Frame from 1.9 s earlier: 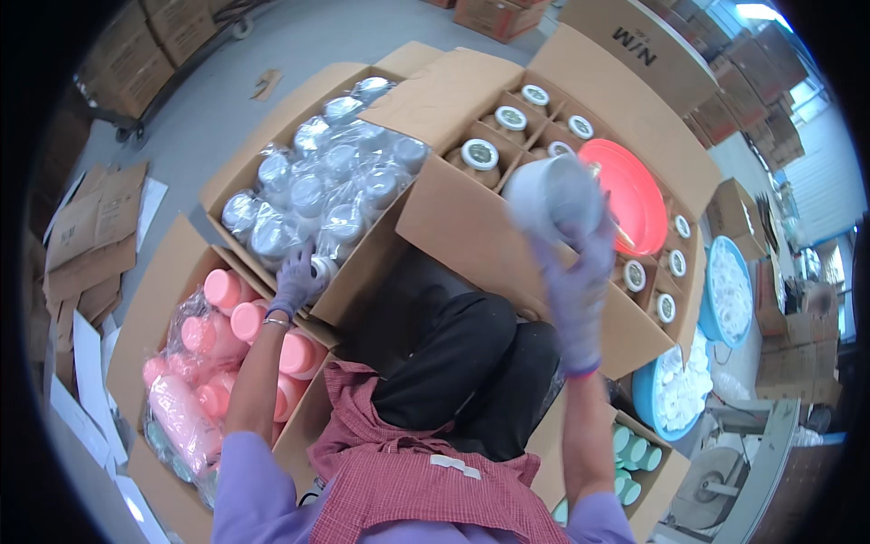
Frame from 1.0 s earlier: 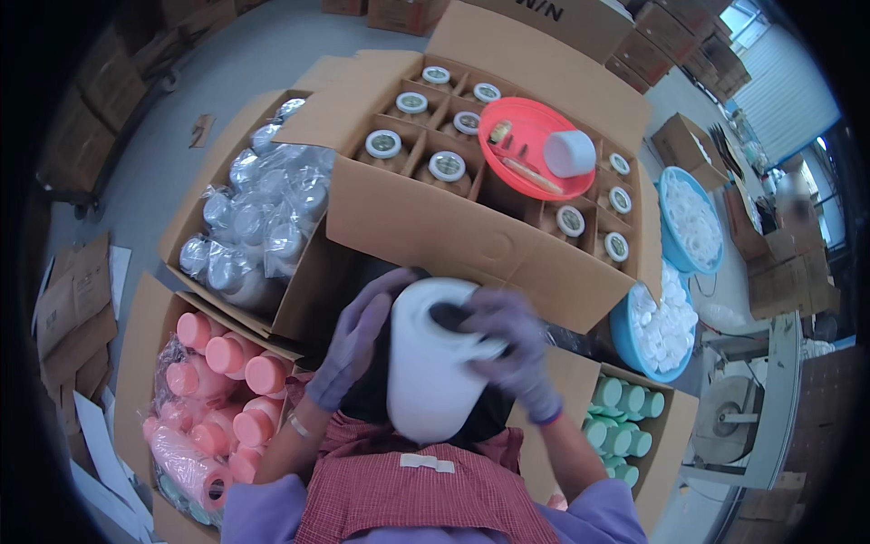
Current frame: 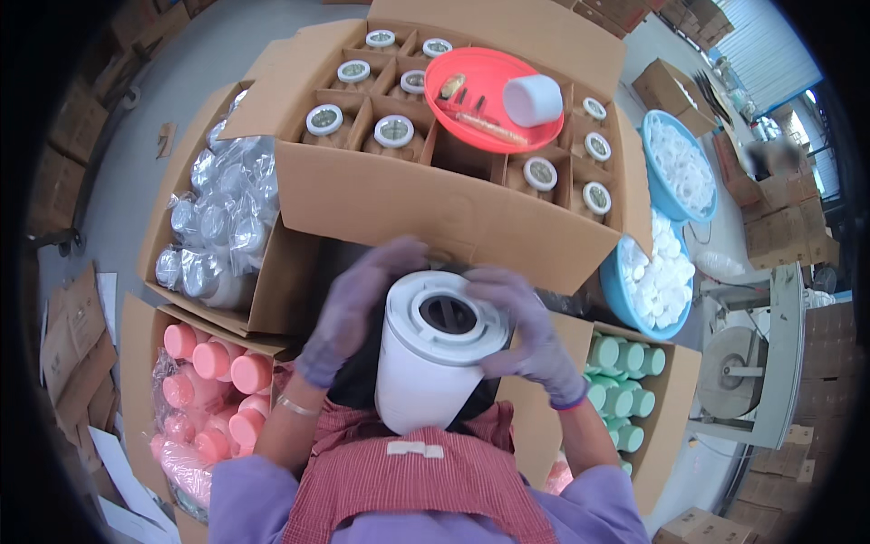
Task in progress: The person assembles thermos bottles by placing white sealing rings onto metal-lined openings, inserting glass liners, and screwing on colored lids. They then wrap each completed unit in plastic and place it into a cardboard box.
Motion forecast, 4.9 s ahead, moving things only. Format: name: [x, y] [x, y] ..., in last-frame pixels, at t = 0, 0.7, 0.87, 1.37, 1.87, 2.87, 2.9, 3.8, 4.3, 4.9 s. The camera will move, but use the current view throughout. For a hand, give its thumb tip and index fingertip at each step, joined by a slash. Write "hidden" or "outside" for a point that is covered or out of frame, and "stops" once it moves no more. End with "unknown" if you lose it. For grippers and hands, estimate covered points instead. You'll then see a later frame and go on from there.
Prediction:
white thermos body: [427, 378] [436, 369] [432, 370] [432, 370] [432, 370] [432, 370] [432, 370] [420, 388] [419, 397] [475, 407]
grey thermos base with black center: [447, 316] [459, 270] [434, 216] [429, 209] [466, 158] [335, 233] [342, 231] [433, 314] [442, 344] [545, 387]
glass liner with white ring: [595, 199] [595, 199] [595, 199] [592, 198] [624, 168] [430, 328] [432, 329] hidden hidden hidden
left hand: [383, 279]/[417, 271] [445, 300]/[453, 253] [426, 220]/[434, 209] [413, 225]/[413, 199] [451, 161]/[503, 168] [310, 249]/[340, 240] [316, 245]/[335, 233] [405, 341]/[423, 307] [411, 290]/[439, 270] [424, 367]/[432, 367]
right hand: [482, 357]/[476, 292] [507, 243]/[482, 228] [471, 242]/[489, 188] [569, 200]/[582, 174] [626, 174]/[661, 126] [432, 340]/[429, 311] [431, 333]/[434, 308] [469, 296]/[444, 288] [464, 408]/[449, 363] [546, 374]/[541, 337]

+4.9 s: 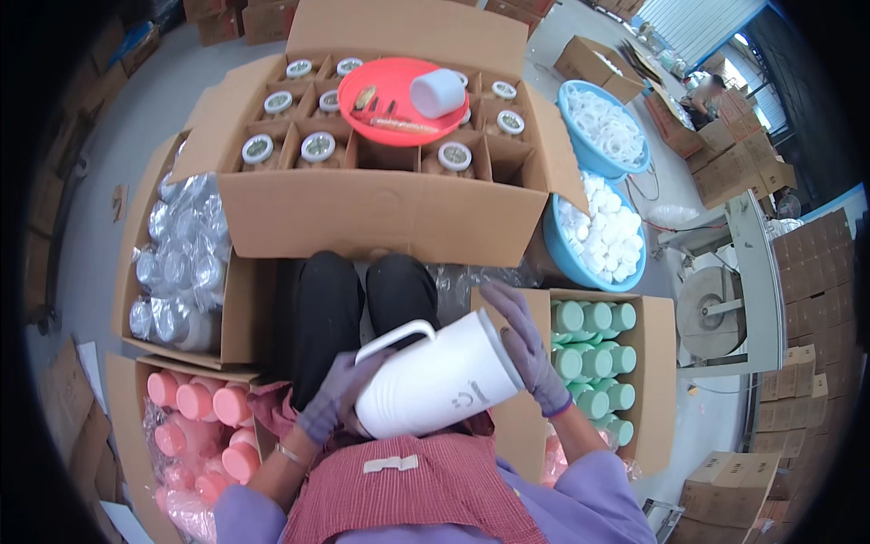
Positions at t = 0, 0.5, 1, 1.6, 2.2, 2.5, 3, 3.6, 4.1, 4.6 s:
white thermos body: [435, 379] [439, 318] [422, 324] [386, 383] [316, 334] [305, 308] [316, 292] [289, 223] [277, 228] [348, 258]
grey thermos cup cap: [438, 92] [438, 92] [438, 92] [438, 92] [438, 92] [438, 92] [438, 92] [438, 92] [361, 176] hidden
grey thermos base with black center: [500, 348] [526, 325] [498, 289] [424, 344] hidden hidden hidden hidden hidden [261, 327]
white stopper: hidden hidden hidden hidden hidden [600, 255] [438, 271] [392, 179] hidden hidden
left hand: [384, 358]/[394, 359] [397, 332]/[412, 309] [361, 297]/[371, 283] [354, 338]/[365, 300] [272, 348]/[284, 338] [277, 351]/[288, 349] [299, 345]/[302, 334] [278, 287]/[287, 274] [267, 292]/[272, 281] [289, 311]/[292, 278]
right hand: [497, 334]/[485, 302] [514, 273]/[482, 272] [486, 269]/[478, 231] [435, 350]/[435, 327] [577, 259]/[589, 252] [584, 258]/[600, 253] [415, 274]/[428, 219] [390, 145]/[399, 114] [395, 152]/[389, 107] [389, 169]/[365, 171]

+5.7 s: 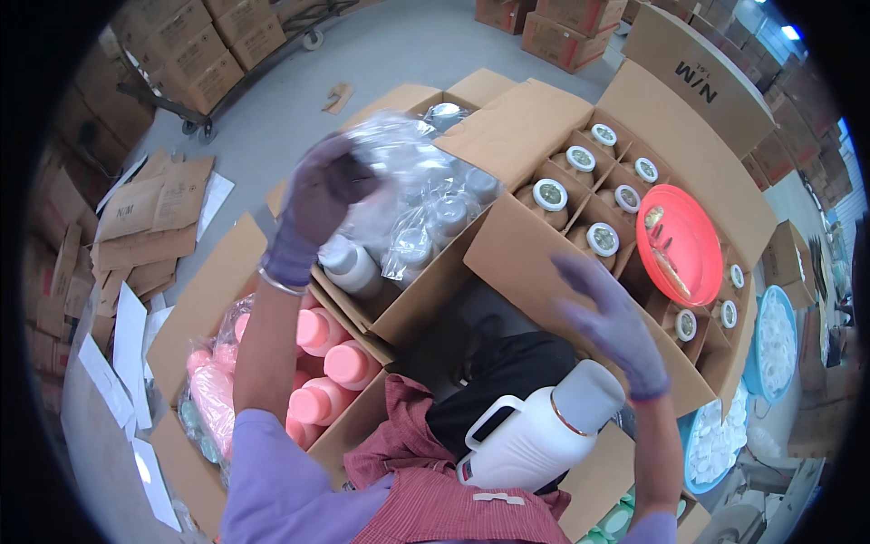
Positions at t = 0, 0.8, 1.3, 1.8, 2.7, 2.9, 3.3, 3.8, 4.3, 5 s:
white thermos body: [523, 443] [523, 443] [507, 443] [398, 407] [300, 369] stops
grey thermos cup cap: [589, 396] [589, 396] [563, 388] [309, 362] [277, 364] stops
clear plastic bag: [385, 170] [637, 289] [578, 402] [374, 384] [288, 362] stops
pink thermos body: [332, 397] [332, 397] [332, 397] [332, 397] [332, 397] [325, 400] [382, 373] [635, 407] [582, 455] [568, 462]
pink thermos cup cap: [307, 405] [307, 405] [307, 405] [307, 405] [307, 405] [307, 400] [262, 389] [553, 288] [680, 249] [680, 249]
pink thermos base with black center: hidden hidden hidden hidden hidden hidden hidden [696, 365] [602, 415] [589, 408]
left hand: [335, 150]/[355, 146] [557, 327]/[570, 305] [429, 450]/[443, 438] [346, 434]/[358, 416] [325, 403]/[290, 387] [321, 408]/[276, 384] [277, 437]/[200, 349] [556, 299]/[546, 257] [621, 307]/[637, 299] [560, 415]/[582, 381]
right hand: [555, 302]/[559, 262] [639, 358]/[679, 344] [502, 508]/[503, 498] [463, 466]/[463, 447] [418, 413]/[411, 394] [398, 421]/[389, 392] [492, 336]/[459, 318] [675, 409]/[687, 390] [582, 437]/[603, 433] [595, 427]/[609, 390]

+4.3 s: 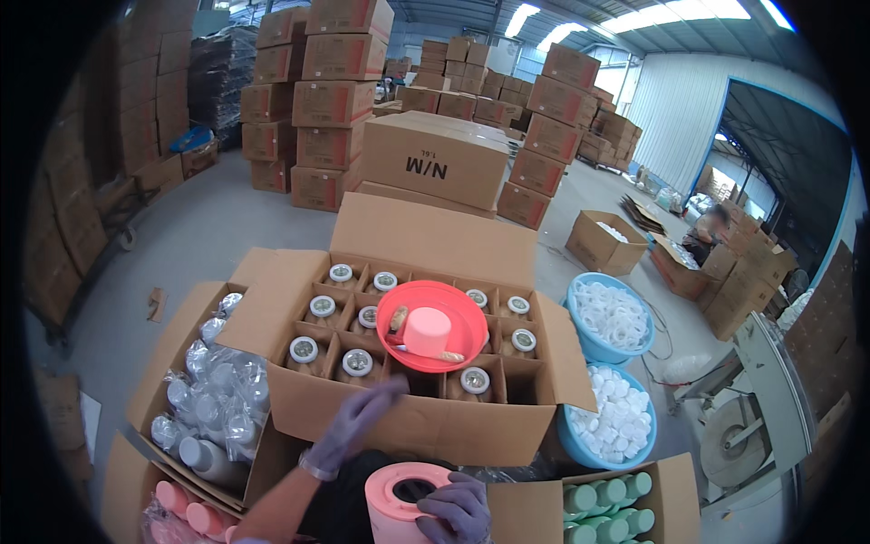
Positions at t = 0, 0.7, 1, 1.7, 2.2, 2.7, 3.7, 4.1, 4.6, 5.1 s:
pink thermos body: [404, 526] [407, 536] [404, 537] [387, 530] [387, 530] [387, 530] [387, 530] [387, 530] outside outside
pink thermos base with black center: [412, 491] [414, 490] [412, 489] [406, 449] [270, 412] [258, 394] [322, 474] [386, 485] [391, 501] outside
glass liner with white ring: [304, 352] [304, 352] [304, 352] [304, 352] [304, 352] [301, 340] [391, 509] [403, 513] hidden hidden
left hand: [392, 405]/[405, 391] [384, 506]/[390, 474] [354, 484]/[372, 474] [383, 472]/[383, 438] [257, 415]/[263, 408] [231, 404]/[248, 383] [310, 481]/[318, 457] [367, 502]/[374, 474] [380, 523]/[388, 500] [414, 539]/[423, 523]
right hand: [413, 514]/[419, 503] [436, 501]/[429, 468] [443, 496]/[440, 459] [438, 426]/[423, 431] [321, 433]/[328, 405] [297, 344]/[296, 310] [395, 510]/[379, 488] [434, 455]/[425, 449] [408, 482]/[385, 470] outside/[469, 516]

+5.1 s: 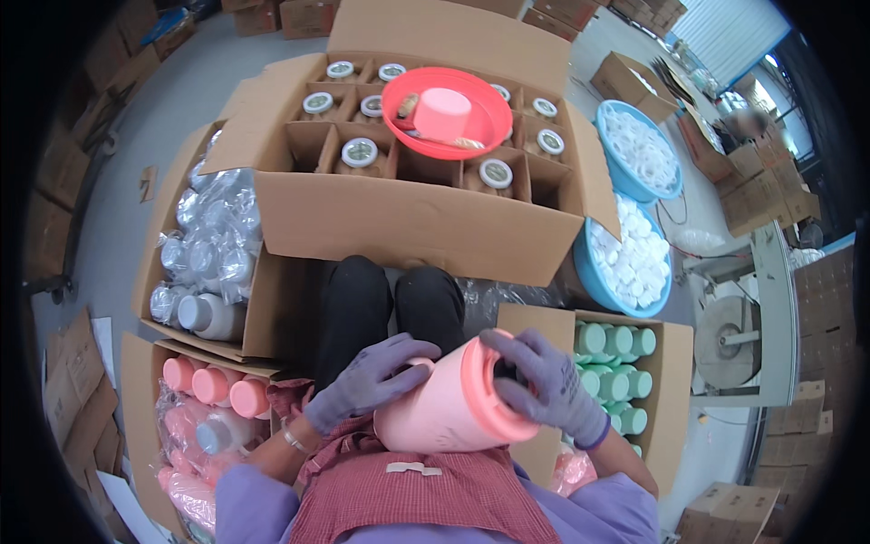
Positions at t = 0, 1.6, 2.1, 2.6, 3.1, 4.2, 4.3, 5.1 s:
pink thermos body: [435, 411] [467, 323] [474, 296] [451, 306] [426, 404] [342, 277] [340, 276] [291, 232]
pink thermos cup cap: [443, 114] [443, 114] [443, 114] [443, 114] [443, 114] [443, 114] [443, 114] [408, 132]
pink thermos base with black center: [500, 385] [535, 317] [541, 313] [517, 287] [463, 368] hidden hidden hidden
white stopper: hidden hidden hidden hidden hidden [459, 272] [455, 270] [377, 178]
left hand: [424, 369]/[434, 349] [400, 286]/[415, 269] [431, 300]/[447, 285] [367, 268]/[379, 265] [384, 386]/[396, 338] [327, 332]/[326, 318] [324, 332]/[323, 317] [284, 293]/[281, 289]
right hand: [499, 387]/[490, 339] [543, 283]/[521, 249] [534, 261]/[497, 256] [531, 272]/[526, 237] [462, 372]/[477, 365] [449, 274]/[458, 222] [441, 272]/[448, 222] [392, 149]/[408, 86]

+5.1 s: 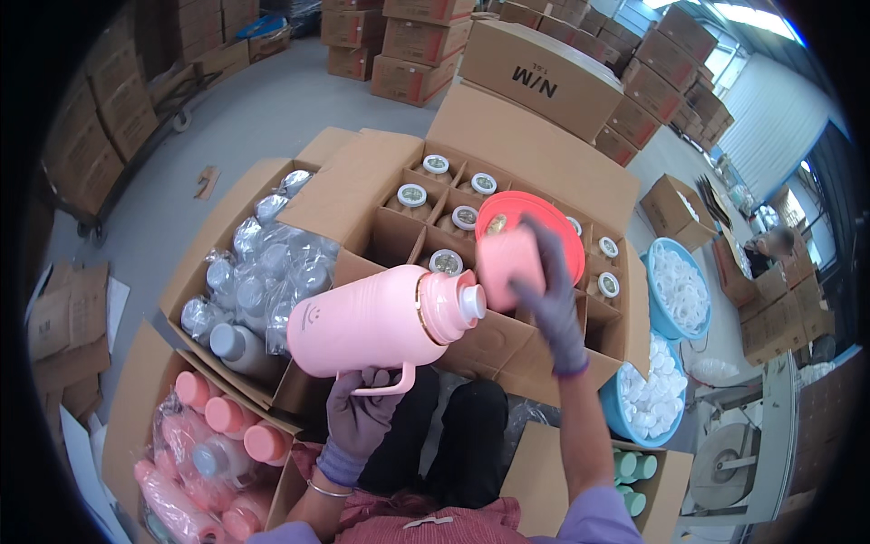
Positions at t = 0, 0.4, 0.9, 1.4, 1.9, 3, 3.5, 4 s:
pink thermos body: [374, 321] [436, 395] [443, 475] [439, 473] [444, 469] [444, 469] [430, 474] [232, 337]
pink thermos cup cap: [510, 268] [499, 313] [470, 419] [459, 416] [469, 411] [469, 411] [427, 407] [164, 331]
clear plastic bag: [283, 324] [283, 324] [283, 324] [283, 324] [301, 218] [462, 356] [425, 414] [210, 340]
left hand: [358, 378]/[356, 374] [395, 419]/[397, 382] [386, 490]/[398, 463] [285, 337]/[266, 325] [266, 188]/[305, 178] [387, 446]/[395, 428] [372, 467]/[378, 448] [210, 369]/[212, 362]
right hand: [495, 283]/[520, 223] [516, 306]/[479, 297] [469, 417]/[460, 382] [466, 408]/[456, 377] [393, 308]/[391, 281] [485, 487]/[493, 480] [476, 527]/[472, 518] [321, 391]/[318, 380]

